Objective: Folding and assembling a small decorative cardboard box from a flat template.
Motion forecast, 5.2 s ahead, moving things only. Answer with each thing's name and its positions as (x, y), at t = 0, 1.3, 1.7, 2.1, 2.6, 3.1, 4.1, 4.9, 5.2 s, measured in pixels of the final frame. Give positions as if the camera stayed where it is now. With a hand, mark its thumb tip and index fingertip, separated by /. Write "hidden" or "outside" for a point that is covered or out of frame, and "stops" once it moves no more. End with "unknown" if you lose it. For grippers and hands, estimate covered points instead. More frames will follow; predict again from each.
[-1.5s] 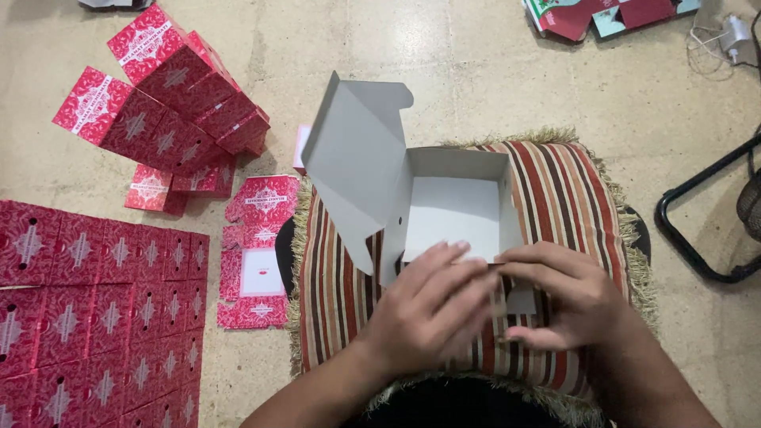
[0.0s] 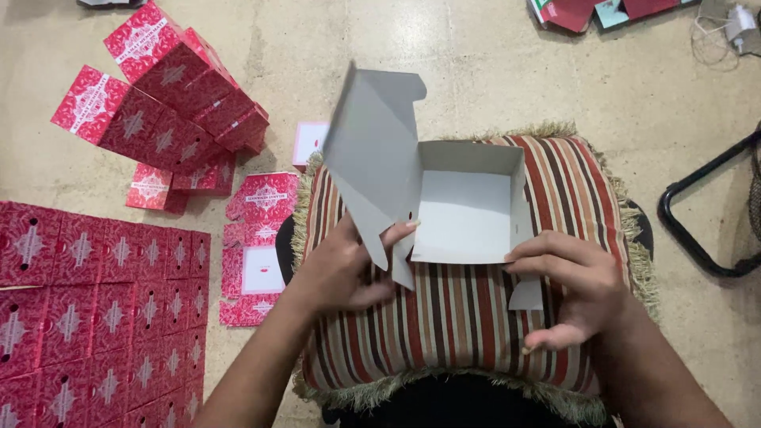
pink patterned cardboard box: (440, 208) (454, 193) (442, 184) (427, 180) (438, 180) (442, 181) (421, 230) (521, 176) (503, 181)
left hand: (397, 276)/(409, 221) (429, 230)/(419, 192) (429, 224)/(425, 202) (421, 221)/(414, 198) (425, 224)/(419, 200) (429, 225)/(423, 197) (366, 209)/(396, 200) (394, 158)/(395, 130) (405, 173)/(370, 126)
right hand: (527, 350)/(512, 273) (515, 287)/(491, 257) (485, 254)/(496, 223) (496, 253)/(490, 229) (479, 216)/(499, 213) (474, 216)/(491, 210) (525, 279)/(484, 188) (526, 276)/(521, 143) (535, 248)/(528, 176)

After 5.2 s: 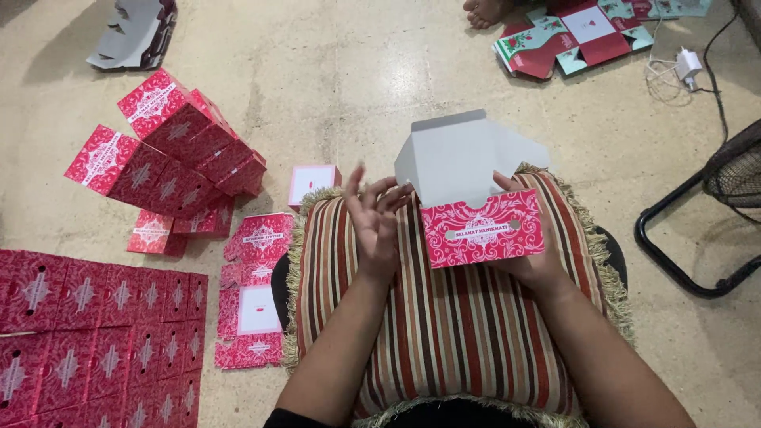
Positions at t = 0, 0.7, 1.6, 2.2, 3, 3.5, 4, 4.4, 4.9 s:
pink patterned cardboard box: (480, 214) (489, 209) (484, 207) (439, 217) (439, 238) (445, 245) (443, 234) (444, 230) (447, 228)
left hand: (387, 210)/(356, 170) (420, 209)/(404, 178) (464, 277)/(427, 188) (408, 215)/(401, 201) (394, 229)/(410, 207) (429, 232)/(436, 191) (408, 235)/(415, 175) (403, 232)/(408, 184) (412, 244)/(419, 193)
right hand: (514, 275)/(504, 208) (529, 226)/(504, 187) (500, 230)/(495, 211) (544, 262)/(556, 219) (497, 255)/(514, 225) (489, 259)/(501, 231) (517, 257)/(511, 208) (480, 294)/(501, 191) (495, 228)/(501, 193)

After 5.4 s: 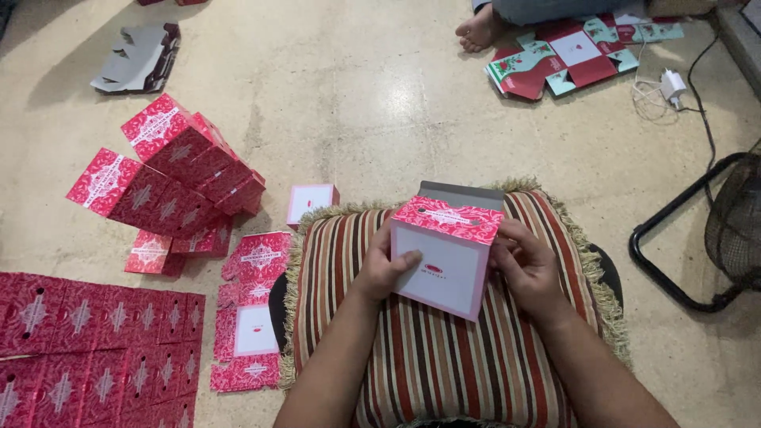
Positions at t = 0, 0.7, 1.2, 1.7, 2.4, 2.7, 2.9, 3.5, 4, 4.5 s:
pink patterned cardboard box: (445, 250) (456, 252) (458, 273) (462, 267) (467, 267) (465, 270) (466, 272) (466, 276) (449, 260) (440, 268)
left hand: (425, 262)/(422, 217) (427, 289)/(390, 197) (443, 316)/(420, 224) (439, 301)/(429, 226) (452, 290)/(435, 216) (451, 291)/(436, 221) (449, 301)/(420, 222) (440, 314)/(422, 225) (420, 286)/(418, 229) (403, 302)/(410, 241)
right hand: (496, 247)/(491, 223) (477, 320)/(532, 211) (480, 336)/(525, 228) (482, 328)/(510, 239) (482, 318)/(501, 232) (483, 319)/(504, 237) (487, 322)/(513, 245) (489, 322)/(528, 236) (474, 294)/(474, 231) (462, 318)/(466, 244)

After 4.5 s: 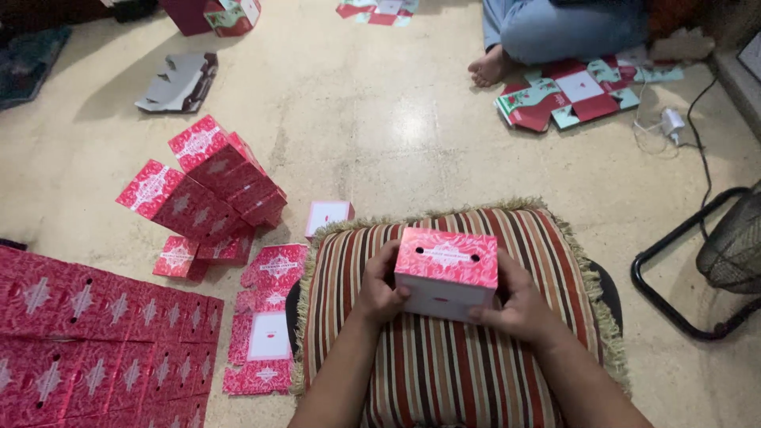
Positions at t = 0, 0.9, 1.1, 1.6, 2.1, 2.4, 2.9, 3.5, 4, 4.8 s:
pink patterned cardboard box: (446, 271) (527, 303) (567, 276) (474, 320) (418, 342) (453, 310) (436, 276) (277, 175) (126, 183) (135, 177)
left hand: (413, 297)/(420, 247) (519, 316)/(508, 264) (572, 282)/(548, 243) (453, 328)/(469, 299) (405, 326)/(404, 308) (421, 344)/(415, 289) (400, 311)/(393, 253) (278, 222)/(241, 180) (147, 213)/(109, 189) (160, 200)/(96, 191)
right hand: (465, 317)/(470, 252) (542, 288)/(508, 278) (538, 349)/(516, 333) (487, 354)/(513, 269) (452, 366)/(458, 277) (470, 340)/(470, 272) (473, 320)/(476, 254) (478, 291)/(479, 241) (479, 283)/(473, 257) (485, 282)/(478, 254)

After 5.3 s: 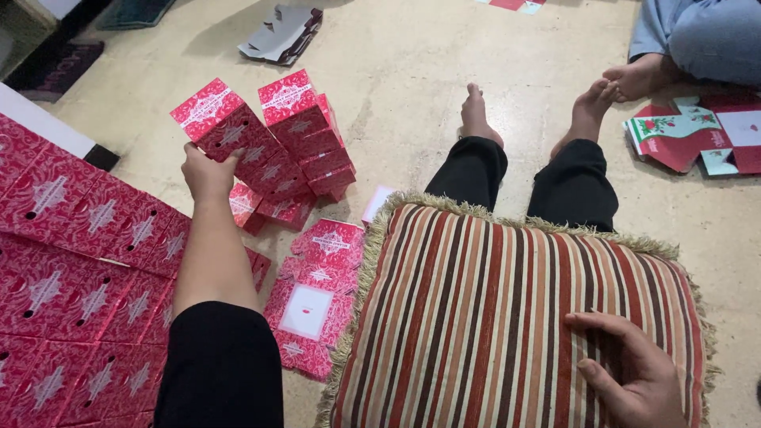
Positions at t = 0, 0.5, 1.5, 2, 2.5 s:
right hand: (584, 359)/(580, 318) (585, 354)/(582, 315) (575, 330)/(564, 305) (580, 337)/(575, 313) (574, 338)/(572, 313)

